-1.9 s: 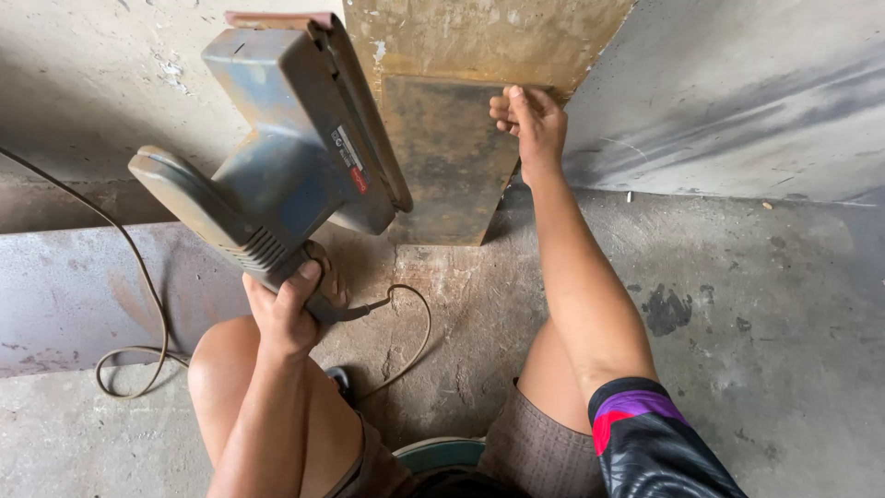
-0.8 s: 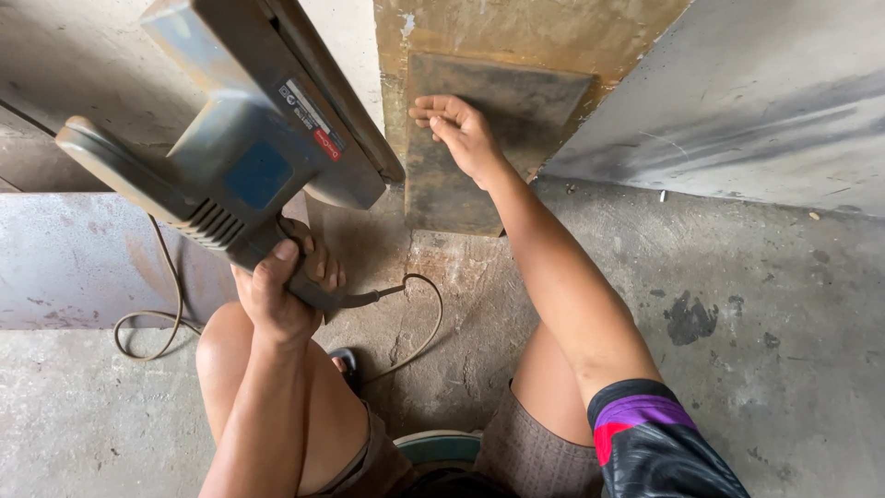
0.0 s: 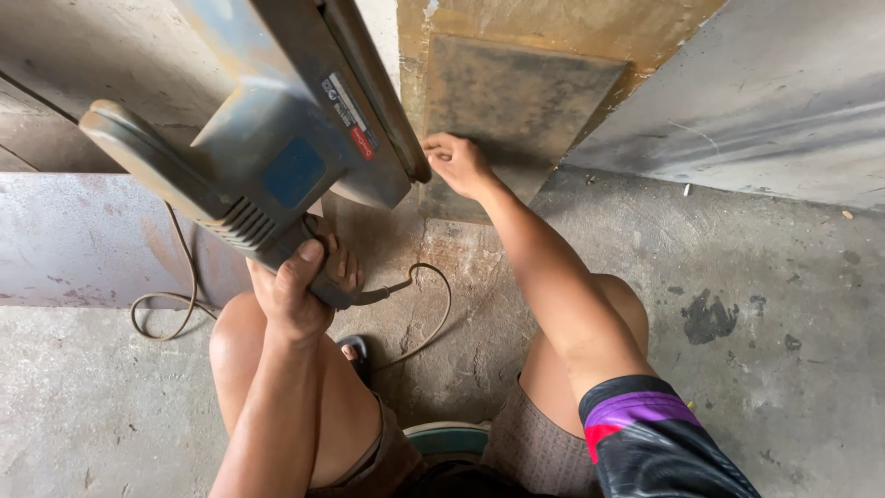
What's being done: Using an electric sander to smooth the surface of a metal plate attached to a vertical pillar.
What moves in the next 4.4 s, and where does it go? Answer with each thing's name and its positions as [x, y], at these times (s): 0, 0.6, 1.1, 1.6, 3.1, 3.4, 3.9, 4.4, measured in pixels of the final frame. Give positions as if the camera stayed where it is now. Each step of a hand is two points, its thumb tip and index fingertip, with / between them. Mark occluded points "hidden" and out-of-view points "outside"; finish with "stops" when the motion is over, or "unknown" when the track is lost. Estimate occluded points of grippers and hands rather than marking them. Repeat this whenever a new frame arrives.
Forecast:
grey-blue electric sander: [281, 136] [290, 135] [430, 165] [503, 280] [465, 190] [473, 186] stops
left hand: [319, 243]/[336, 252] [346, 242]/[345, 251] [411, 273]/[381, 241] [452, 310]/[444, 289] [424, 212]/[426, 210] [431, 210]/[433, 207] [431, 207]/[434, 204] [430, 201]/[432, 197]
right hand: [428, 158]/[422, 143] [434, 183]/[430, 160] [470, 239]/[459, 256] [502, 306]/[497, 325] [467, 195]/[476, 215] [477, 192]/[485, 212] [479, 191]/[487, 208] [479, 184]/[487, 202]

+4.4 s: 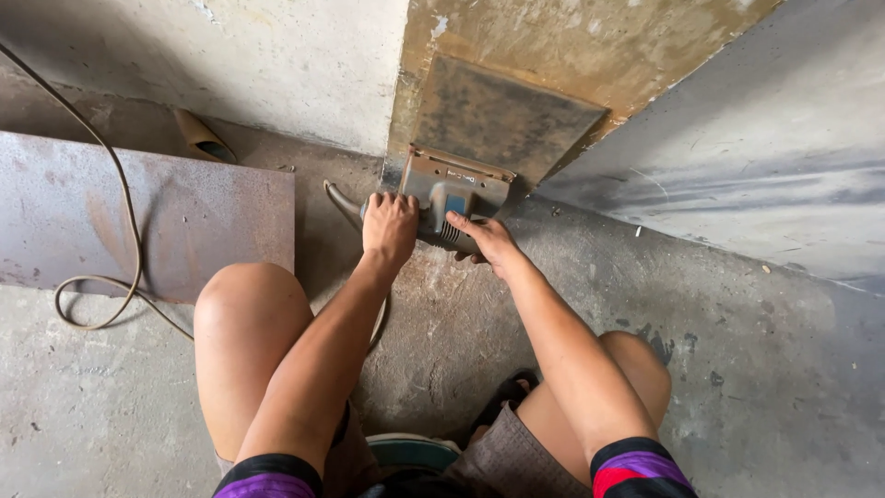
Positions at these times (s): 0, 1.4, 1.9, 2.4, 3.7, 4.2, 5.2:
grey-blue electric sander: [451, 203] [438, 205] [439, 208] [435, 210] [432, 200] [426, 198] [410, 191]
left hand: [404, 218]/[406, 215] [392, 225]/[397, 219] [393, 228]/[397, 221] [392, 228]/[396, 222] [388, 223]/[391, 213] [378, 218]/[383, 208] [362, 211]/[366, 203]
right hand: [455, 208]/[460, 226] [438, 215]/[446, 231] [439, 216]/[449, 232] [433, 216]/[442, 236] [430, 205]/[441, 225] [432, 202]/[441, 218] [408, 197]/[420, 215]

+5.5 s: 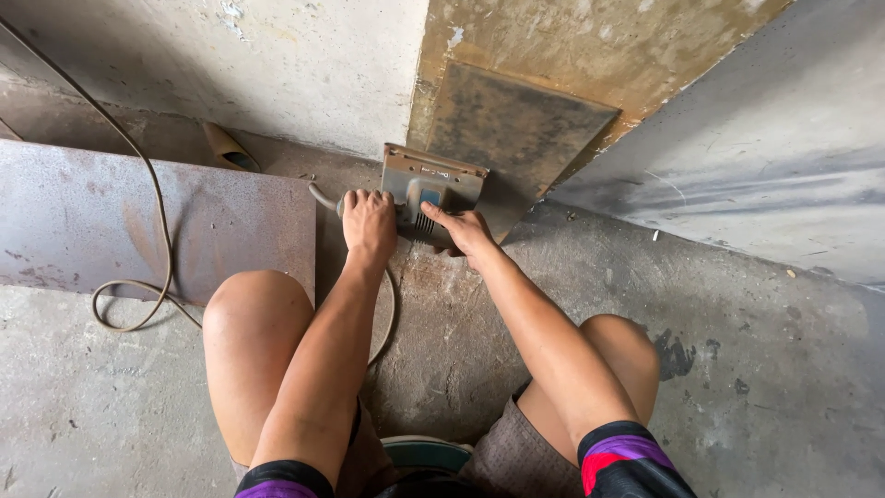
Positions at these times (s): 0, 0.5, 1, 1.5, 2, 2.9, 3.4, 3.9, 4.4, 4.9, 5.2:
grey-blue electric sander: [426, 196] [422, 190] [416, 188] [406, 192] [458, 213] [452, 168] [447, 175] [447, 171] [452, 156] [455, 150] [453, 157]
left hand: [379, 216]/[384, 208] [377, 211]/[382, 203] [371, 209]/[375, 204] [363, 219]/[364, 212] [432, 268]/[426, 245] [460, 233]/[448, 217] [451, 241]/[437, 223] [444, 234]/[434, 220] [455, 228]/[443, 211] [460, 223]/[445, 202] [460, 231]/[445, 210]
right hand: [418, 201]/[430, 222] [421, 194]/[432, 212] [415, 196]/[427, 214] [411, 203]/[423, 221] [439, 227]/[472, 247] [422, 226]/[447, 192] [419, 228]/[442, 195] [416, 222]/[445, 191] [422, 214]/[452, 183] [421, 208]/[449, 174] [419, 216]/[447, 184]

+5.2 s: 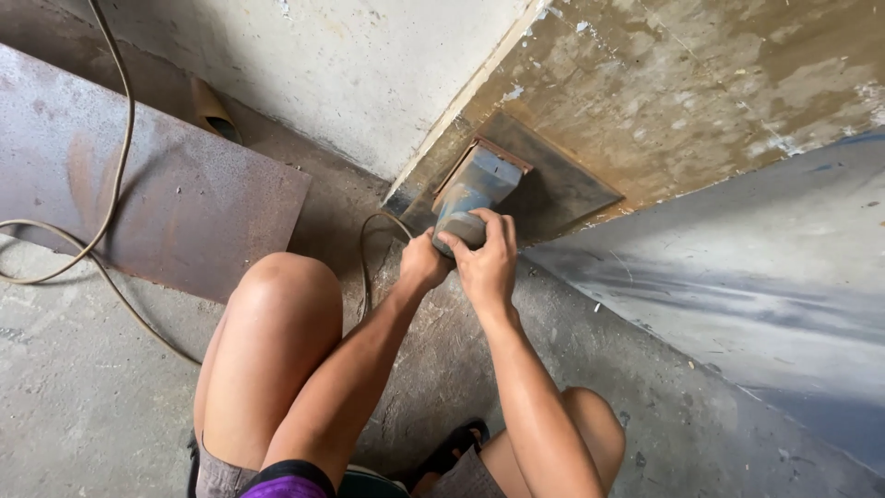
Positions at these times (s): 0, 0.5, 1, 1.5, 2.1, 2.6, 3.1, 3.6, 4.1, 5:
grey-blue electric sander: [473, 191] [476, 187] [483, 185] [481, 185] [468, 200] [478, 189] [482, 181] [496, 175] [504, 178] [500, 183]
left hand: [453, 261]/[441, 236] [459, 261]/[442, 234] [456, 252]/[446, 234] [452, 252]/[444, 233] [440, 256]/[431, 237] [457, 258]/[442, 232] [454, 244]/[447, 232] [466, 237]/[462, 231] [469, 236]/[465, 241] [468, 238]/[458, 237]
right hand: [438, 237]/[473, 215] [443, 232]/[481, 213] [452, 228]/[489, 213] [449, 229]/[487, 215] [442, 238]/[477, 225] [446, 228]/[483, 216] [454, 216]/[486, 204] [467, 210]/[502, 198] [477, 212]/[506, 201] [476, 219]/[505, 210]

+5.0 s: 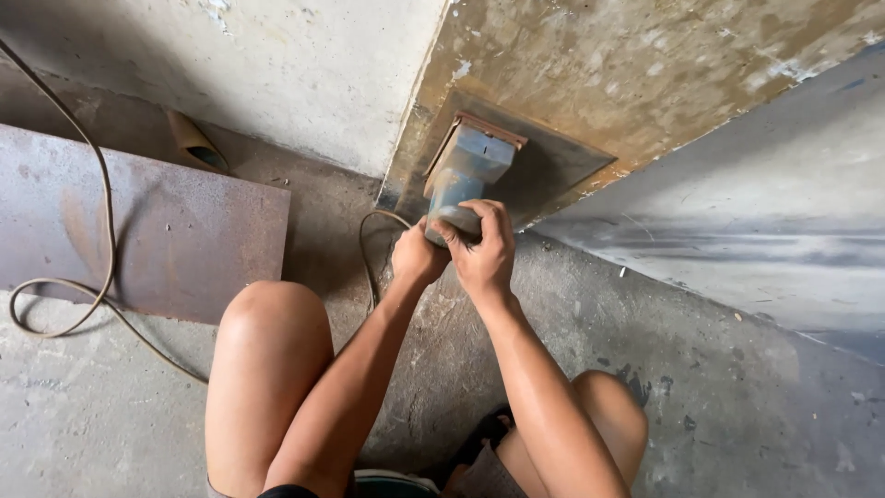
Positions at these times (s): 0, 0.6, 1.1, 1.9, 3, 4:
grey-blue electric sander: [465, 173] [449, 186] [456, 181] [479, 175] [498, 238] [520, 271]
small dark rectangular metal plate: [523, 163] [523, 163] [523, 163] [523, 163] [523, 163] [492, 198]
left hand: [446, 235]/[439, 234] [435, 256]/[421, 235] [447, 250]/[430, 230] [446, 234]/[440, 234] [442, 142]/[435, 106] [485, 153]/[466, 154]
right hand: [432, 222]/[464, 207] [424, 230]/[449, 218] [427, 226]/[455, 213] [447, 226]/[509, 205] [519, 247]/[541, 259] [532, 282]/[552, 293]

